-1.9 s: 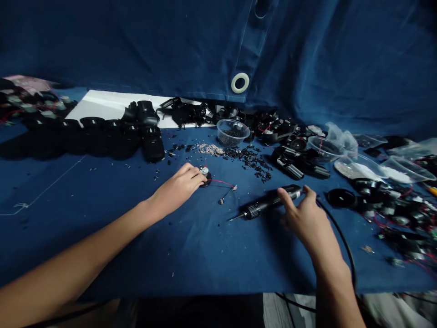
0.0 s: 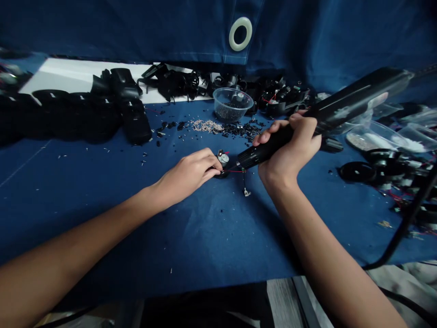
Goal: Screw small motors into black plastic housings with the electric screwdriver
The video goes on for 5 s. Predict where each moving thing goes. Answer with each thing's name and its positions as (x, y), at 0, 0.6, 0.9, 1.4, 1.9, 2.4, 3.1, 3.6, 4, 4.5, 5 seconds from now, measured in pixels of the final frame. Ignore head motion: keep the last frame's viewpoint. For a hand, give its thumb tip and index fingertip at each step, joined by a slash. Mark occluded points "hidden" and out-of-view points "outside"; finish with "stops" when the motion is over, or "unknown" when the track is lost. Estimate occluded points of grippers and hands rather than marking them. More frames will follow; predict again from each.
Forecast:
black corded electric screwdriver: (318, 118) (316, 118) (322, 113) (325, 91) (298, 71) (301, 69) (297, 78) (311, 73) (375, 146) (294, 189) (299, 190)
right hand: (297, 116)/(297, 118) (295, 113)/(293, 118) (290, 114)/(298, 117) (248, 117)/(271, 105) (236, 97)/(248, 101) (246, 92)/(238, 107) (248, 92)/(242, 111) (261, 82)/(258, 104) (371, 128)/(350, 142) (296, 174)/(296, 193) (287, 188)/(294, 206)

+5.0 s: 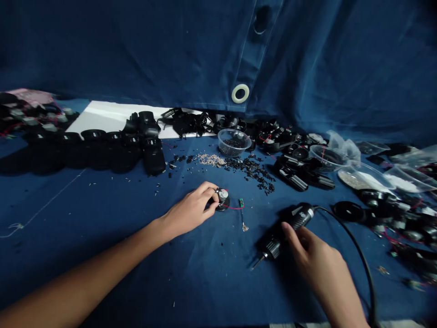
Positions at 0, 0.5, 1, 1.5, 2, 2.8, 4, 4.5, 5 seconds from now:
black corded electric screwdriver: (287, 231) (287, 231) (287, 231) (287, 231) (287, 231) (287, 231) (287, 231) (287, 232) (348, 221)
round black housing with wired motor: (223, 200) (221, 187) (221, 195) (222, 202) (224, 211) (224, 208) (206, 204) (203, 214) (206, 208)
oblong black plastic housing shell: hidden hidden (173, 115) (177, 123) (193, 218) (203, 208) (234, 208) (224, 211) (226, 210)
left hand: (216, 204)/(219, 205) (190, 141)/(181, 136) (178, 127)/(172, 126) (172, 103)/(171, 106) (215, 209)/(217, 193) (205, 223)/(215, 211) (218, 204)/(204, 199) (217, 229)/(208, 197) (213, 227)/(217, 199)
right hand: (280, 226)/(289, 244) (203, 214)/(195, 207) (224, 198)/(223, 192) (222, 205)/(223, 199) (226, 214)/(223, 206) (223, 212)/(221, 205) (292, 203)/(312, 193) (279, 218)/(308, 215) (358, 210)/(347, 215)

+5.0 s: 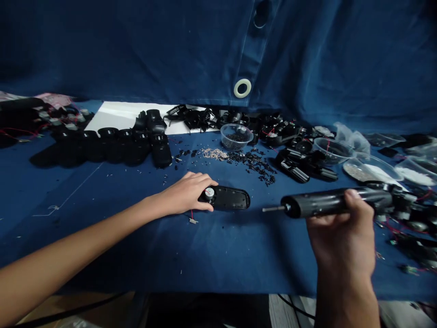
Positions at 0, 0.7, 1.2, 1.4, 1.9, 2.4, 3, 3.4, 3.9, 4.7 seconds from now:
black corded electric screwdriver: (335, 202) (303, 160) (297, 162) (294, 163) (276, 171) (267, 174) (267, 174) (264, 174) (262, 175) (260, 176)
left hand: (215, 211)/(218, 188) (231, 145)/(234, 142) (237, 136)/(239, 136) (237, 126)/(242, 121) (217, 160)/(217, 162) (217, 166)/(217, 167) (215, 164)/(215, 165) (214, 165)/(213, 171) (218, 168)/(216, 171) (212, 170)/(213, 170)
right hand: (345, 193)/(336, 199) (315, 156)/(311, 157) (311, 156)/(303, 160) (309, 157)/(299, 159) (287, 163)/(278, 168) (279, 165)/(272, 172) (278, 165)/(270, 170) (274, 166)/(263, 171) (271, 166)/(263, 173) (268, 168)/(259, 174)

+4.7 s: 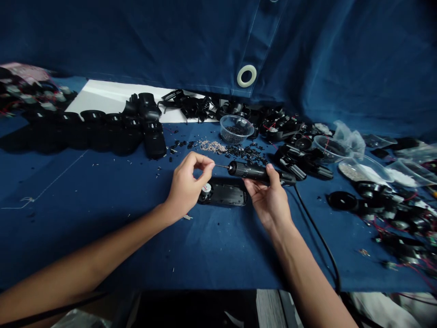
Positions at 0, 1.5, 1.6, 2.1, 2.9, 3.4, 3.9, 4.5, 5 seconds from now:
black corded electric screwdriver: (262, 173) (287, 151) (280, 138) (253, 124) (247, 130) (249, 128) (250, 129) (241, 129) (247, 131)
left hand: (211, 165)/(212, 165) (214, 206)/(217, 183) (215, 206)/(217, 183) (215, 208)/(212, 189) (214, 206)/(214, 180) (213, 206)/(214, 179) (213, 206)/(214, 180) (213, 206)/(213, 180) (216, 207)/(217, 183)
right hand: (270, 165)/(260, 171) (263, 156)/(284, 145) (257, 152)/(277, 136) (216, 147)/(234, 129) (212, 150)/(220, 140) (219, 142)/(221, 143) (218, 142)/(222, 144) (213, 143)/(219, 149) (214, 182)/(215, 180)

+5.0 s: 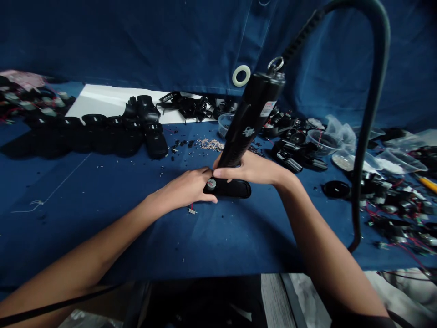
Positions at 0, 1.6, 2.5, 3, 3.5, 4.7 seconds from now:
black corded electric screwdriver: (246, 126) (294, 179) (277, 187) (288, 189) stops
round black plastic housing: (336, 190) (336, 190) (336, 190) (336, 190) (337, 192) (355, 195)
right hand: (217, 175)/(217, 174) (269, 192)/(273, 202) (263, 191)/(274, 213) (283, 202)/(284, 213) (343, 190)/(347, 193) (347, 199)/(360, 195)

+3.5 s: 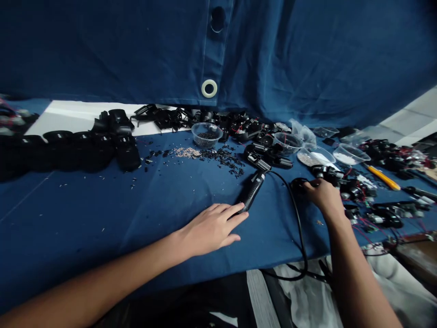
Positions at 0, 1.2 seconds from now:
round black plastic housing: (300, 187) (313, 188)
left hand: (240, 238)/(250, 215) (311, 212)/(313, 199)
right hand: (304, 184)/(308, 186) (308, 192)/(318, 187)

